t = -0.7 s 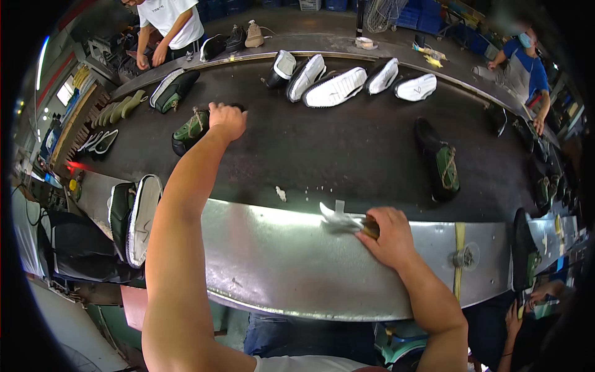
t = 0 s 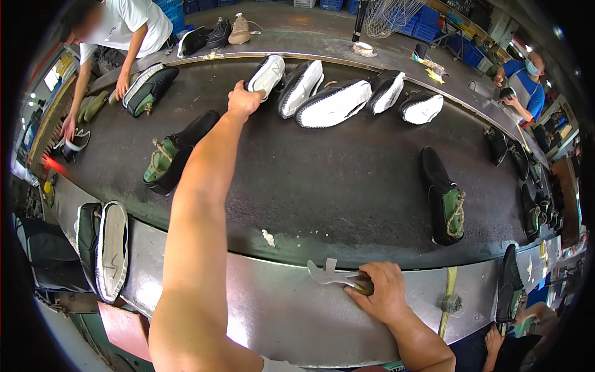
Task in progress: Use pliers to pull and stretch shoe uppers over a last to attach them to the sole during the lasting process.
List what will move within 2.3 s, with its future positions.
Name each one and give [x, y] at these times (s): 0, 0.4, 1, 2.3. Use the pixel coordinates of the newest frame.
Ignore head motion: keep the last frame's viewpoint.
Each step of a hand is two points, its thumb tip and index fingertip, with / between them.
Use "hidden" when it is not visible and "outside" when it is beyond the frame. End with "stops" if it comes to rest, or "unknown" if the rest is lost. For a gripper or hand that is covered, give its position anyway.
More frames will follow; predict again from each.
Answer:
black shoe upper on last with white bottom: [266, 76] [206, 130] outside outside
metal lasting pliers: [339, 276] [337, 254] [337, 368] outside
left hand: [263, 93]/[242, 82] [164, 152]/[174, 138] outside outside
right hand: [349, 290]/[363, 270] [346, 273]/[361, 252] outside/[331, 371] outside

